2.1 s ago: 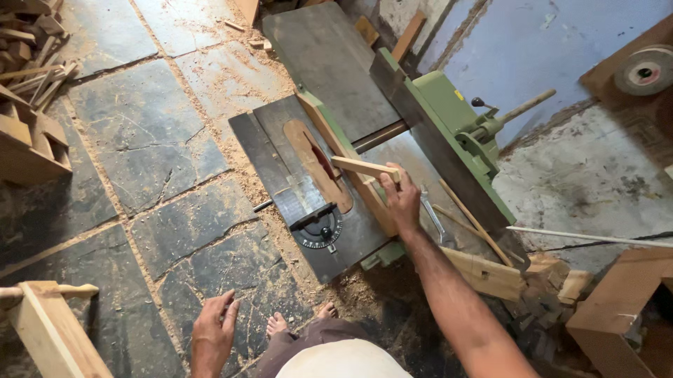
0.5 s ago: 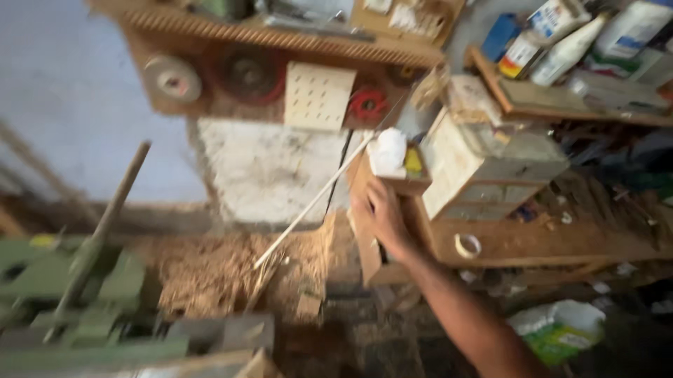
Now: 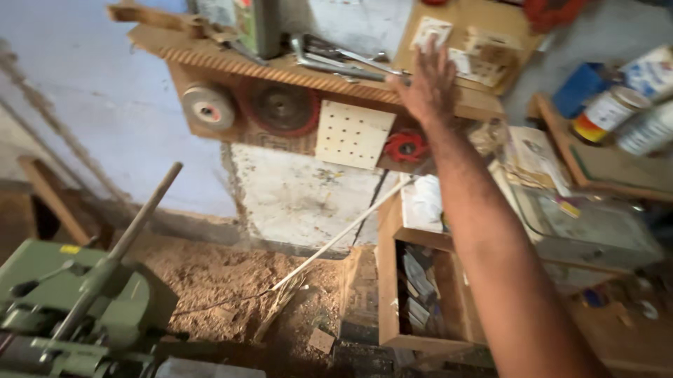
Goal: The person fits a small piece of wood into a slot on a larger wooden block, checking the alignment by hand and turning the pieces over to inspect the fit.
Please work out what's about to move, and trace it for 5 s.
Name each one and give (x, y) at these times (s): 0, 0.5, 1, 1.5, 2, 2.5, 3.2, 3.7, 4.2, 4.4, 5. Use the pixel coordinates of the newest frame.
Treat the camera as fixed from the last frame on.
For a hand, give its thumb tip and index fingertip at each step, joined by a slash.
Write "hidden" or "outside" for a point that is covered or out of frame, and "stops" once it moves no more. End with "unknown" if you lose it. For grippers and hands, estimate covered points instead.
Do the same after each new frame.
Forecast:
left hand: (242, 370)/(233, 358) outside outside outside outside outside outside outside outside outside outside
right hand: (389, 81)/(420, 43) (347, 209)/(349, 184) (261, 356)/(263, 347) (265, 349)/(264, 348) (254, 353)/(252, 337) (271, 335)/(268, 322) (309, 374)/outside outside outside outside/(282, 365) (303, 370)/(297, 359)

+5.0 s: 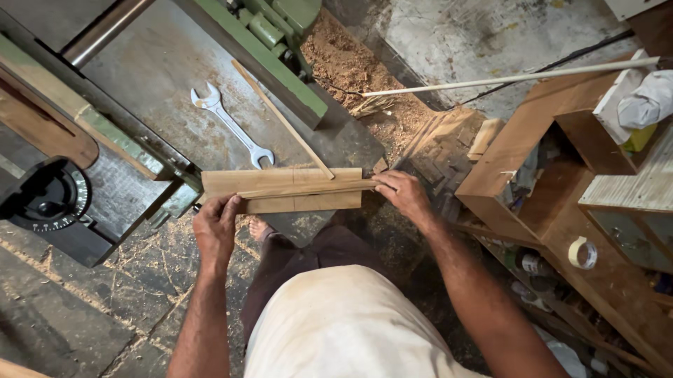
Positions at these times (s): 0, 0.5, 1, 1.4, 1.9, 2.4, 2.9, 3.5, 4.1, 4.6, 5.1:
short thin wooden strip: (302, 186) (296, 190) (292, 193) (298, 191) (303, 189) (309, 184) (314, 179) (315, 173) (316, 172) (317, 175) (311, 180)
left hand: (236, 199)/(235, 195) (233, 198)/(233, 195) (236, 199)/(237, 196) (235, 195)/(236, 193) (234, 192)/(236, 193) (232, 189)/(233, 191) (241, 192)/(239, 181) stops

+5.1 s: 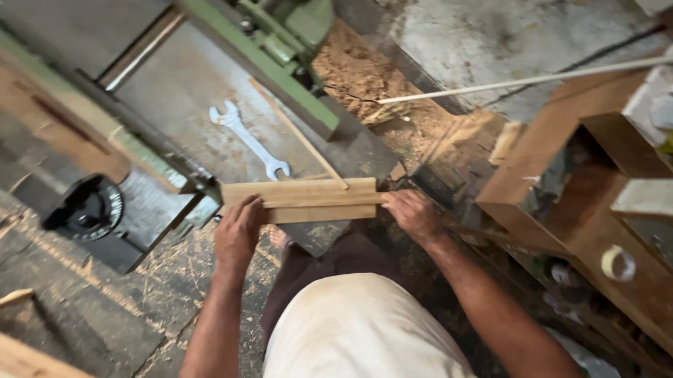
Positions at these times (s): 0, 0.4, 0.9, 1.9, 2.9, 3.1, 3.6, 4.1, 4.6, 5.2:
left hand: (260, 211)/(258, 200) (259, 216)/(258, 203) (261, 215)/(259, 203) (282, 221)/(268, 194) (252, 205)/(250, 203) (254, 205)/(253, 208) (252, 204)/(251, 205) (254, 202)/(251, 200) (252, 198)/(250, 200) (251, 203)/(249, 213)

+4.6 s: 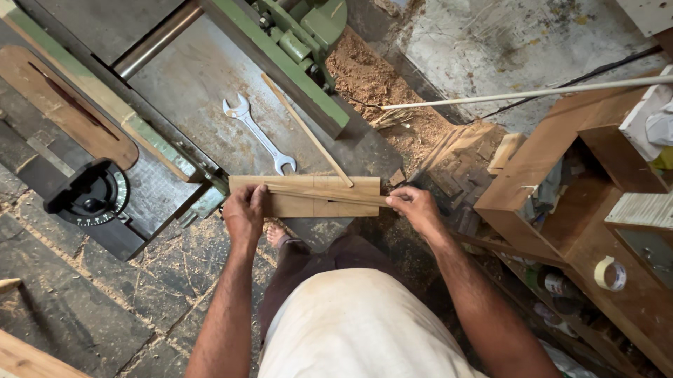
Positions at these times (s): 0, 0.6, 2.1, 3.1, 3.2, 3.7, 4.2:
wooden block with square slot: (304, 196) (304, 196) (316, 190) stops
thick wooden slat: (324, 194) (320, 200) (397, 200) (384, 190) (386, 191) stops
short thin wooden strip: (324, 191) (321, 197) (396, 191) (384, 183) (385, 184) (380, 186) (377, 187)
left hand: (262, 186)/(259, 188) (260, 191)/(257, 201) (345, 226)/(342, 199) (339, 221)/(341, 201) (339, 221)/(342, 202) (339, 218)/(342, 200) (333, 223)/(335, 204)
right hand: (388, 200)/(390, 195) (389, 206)/(388, 200) (415, 208)/(440, 194) (397, 194)/(410, 178) (396, 194)/(408, 175) (392, 198)/(399, 191) (393, 199)/(399, 191)

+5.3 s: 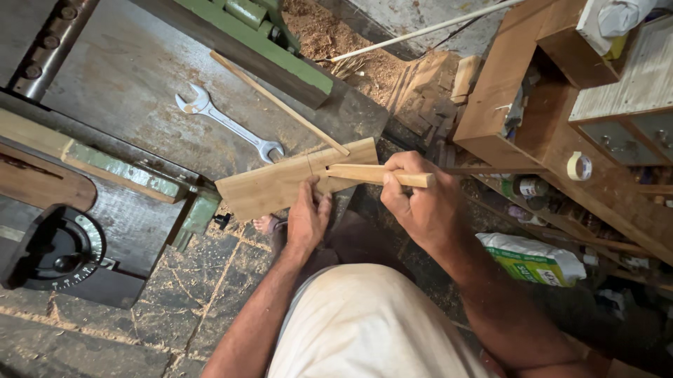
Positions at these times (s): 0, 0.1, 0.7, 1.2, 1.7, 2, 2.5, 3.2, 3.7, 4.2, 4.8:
wooden block with square slot: (297, 181) (296, 180) (298, 180) (305, 190) (309, 188) (308, 185) (310, 185) (311, 183) (311, 180) stops
thick wooden slat: (379, 175) (379, 175) (383, 176) (377, 186) (380, 180) (380, 179) (382, 179) (381, 175) (389, 183) stops
short thin wooden strip: (368, 167) (369, 167) (375, 173) (379, 177) (382, 171) (380, 170) (382, 172) (380, 167) (388, 177) stops
left hand: (328, 196)/(315, 179) (328, 196)/(314, 178) (348, 182)/(348, 167) (351, 185)/(350, 174) (353, 180)/(351, 172) (352, 179)/(350, 169) (353, 180)/(350, 171) (354, 177)/(350, 167) (329, 195)/(328, 186) (335, 215)/(327, 190) (329, 209)/(318, 179)
right hand: (387, 177)/(393, 166) (388, 176)/(392, 165) (388, 177)/(395, 167) (387, 203)/(390, 170) (394, 195)/(393, 167) (393, 195)/(393, 167) (390, 197)/(391, 170) (388, 185)/(391, 165) (393, 185)/(398, 166) (395, 191)/(403, 170) (392, 191)/(399, 168)

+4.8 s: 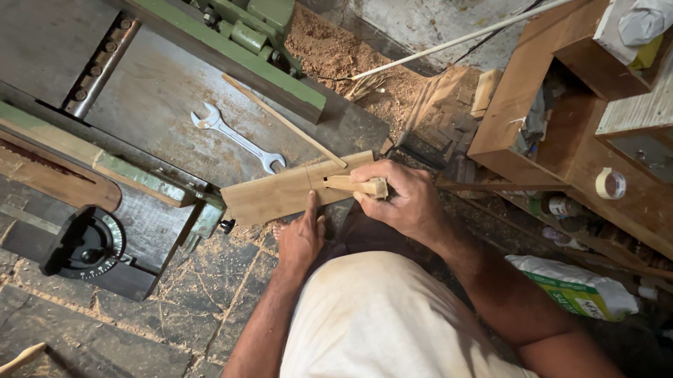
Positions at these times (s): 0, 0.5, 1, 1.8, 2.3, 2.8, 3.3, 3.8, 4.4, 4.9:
left hand: (321, 221)/(309, 191) (322, 220)/(310, 191) (319, 221)/(301, 190) (321, 218)/(304, 188) (329, 213)/(319, 185) (328, 213)/(321, 184) (328, 213)/(320, 184) (328, 213)/(320, 184) (329, 215)/(310, 181) (330, 215)/(312, 182)

